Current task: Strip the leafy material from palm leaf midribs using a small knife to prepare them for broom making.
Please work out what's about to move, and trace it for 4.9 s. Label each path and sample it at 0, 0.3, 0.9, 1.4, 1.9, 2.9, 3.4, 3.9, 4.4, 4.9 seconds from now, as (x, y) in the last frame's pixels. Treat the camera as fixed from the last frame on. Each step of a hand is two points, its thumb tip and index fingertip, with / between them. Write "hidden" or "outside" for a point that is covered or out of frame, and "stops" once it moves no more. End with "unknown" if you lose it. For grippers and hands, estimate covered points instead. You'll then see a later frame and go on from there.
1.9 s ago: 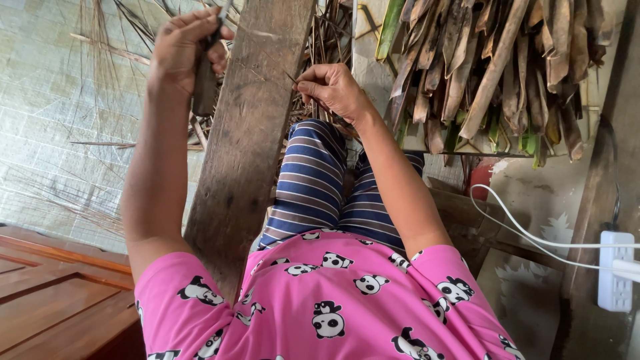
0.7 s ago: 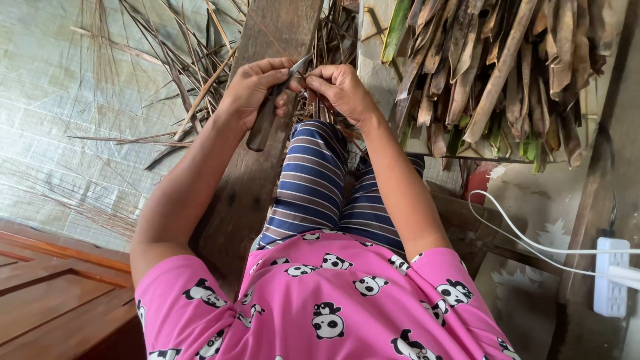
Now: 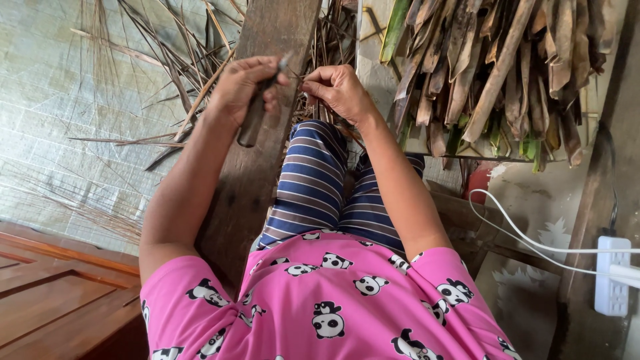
small knife with dark handle: (262, 98) (234, 81) (185, 61) (270, 105) (239, 81) (271, 104) (252, 94) (164, 36) (269, 108) (252, 92)
thin palm leaf midrib: (270, 58) (264, 49) (267, 58) (275, 49) (266, 49) (267, 42) (263, 48) (265, 59) (263, 40) (262, 39)
left hand: (269, 62)/(278, 61) (238, 35)/(248, 34) (182, 12)/(190, 11) (281, 77)/(292, 67) (246, 41)/(258, 37) (279, 75)/(289, 64) (259, 58)/(270, 51) outside (280, 78)/(290, 69) (260, 55)/(271, 54)

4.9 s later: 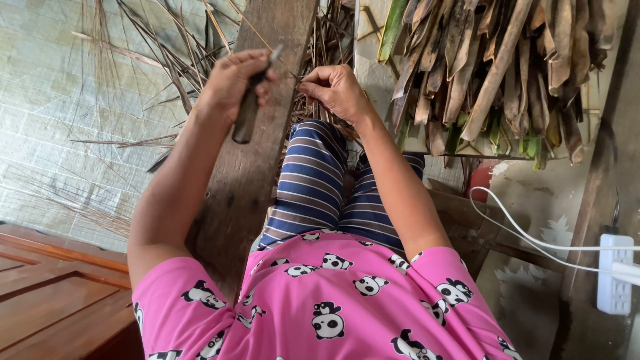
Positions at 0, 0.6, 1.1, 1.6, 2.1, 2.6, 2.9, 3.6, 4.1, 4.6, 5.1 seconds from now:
small knife with dark handle: (252, 94) (127, 25) (153, 64) (234, 50) (189, 65) (278, 98) (224, 48) (286, 107) (282, 106) (279, 110) (250, 92)
thin palm leaf midrib: (262, 40) (267, 66) (271, 36) (287, 32) (284, 31) (280, 29) (268, 33) (269, 36) (270, 37) (269, 37) (255, 40)
left hand: (260, 56)/(271, 55) outside (173, 36)/(170, 43) (248, 56)/(247, 50) (186, 24)/(197, 27) (286, 65)/(296, 58) (227, 4)/outside (294, 80)/(299, 72) (287, 78)/(295, 71) (289, 82)/(298, 76) (254, 56)/(263, 52)
right hand: (298, 90)/(297, 87) (297, 101)/(296, 103) (303, 82)/(302, 86) (308, 72)/(304, 74) (306, 74)/(304, 76) (304, 79)/(300, 79) (302, 82)/(300, 84) (308, 81)/(306, 85) (306, 83)/(304, 85) (307, 83)/(305, 86) (302, 91)/(300, 89)

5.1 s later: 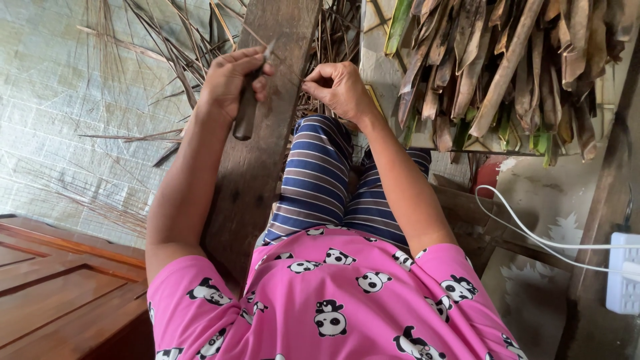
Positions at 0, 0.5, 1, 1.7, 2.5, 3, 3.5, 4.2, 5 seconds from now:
small knife with dark handle: (251, 90) (174, 48) (282, 107) (261, 98) (206, 77) (280, 107) (244, 84) (219, 80) (260, 96)
thin palm leaf midrib: (256, 38) (269, 46) (280, 49) (264, 47) (269, 55) (271, 46) (265, 53) (262, 40) (262, 40)
left hand: (255, 53)/(264, 50) (158, 5)/outside (290, 78)/(299, 72) (268, 63)/(276, 60) (203, 28)/(210, 12) (291, 78)/(298, 75) (250, 43)/(260, 38) (222, 30)/(233, 25) (269, 61)/(279, 56)

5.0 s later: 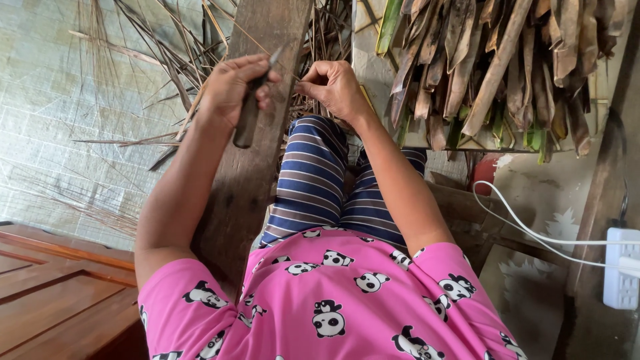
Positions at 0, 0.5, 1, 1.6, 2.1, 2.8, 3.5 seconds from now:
small knife with dark handle: (253, 98) (224, 73) (205, 85) (271, 106) (202, 68) (265, 106) (237, 94)
thin palm leaf midrib: (254, 42) (252, 50) (254, 49) (258, 56) (250, 61) (263, 34) (257, 50)
left hand: (261, 63)/(272, 58) (225, 35)/(233, 29) (203, 36)/(211, 38) (276, 77)/(285, 74) (197, 24)/(205, 20) (270, 74)/(282, 63) (241, 52)/(252, 46)

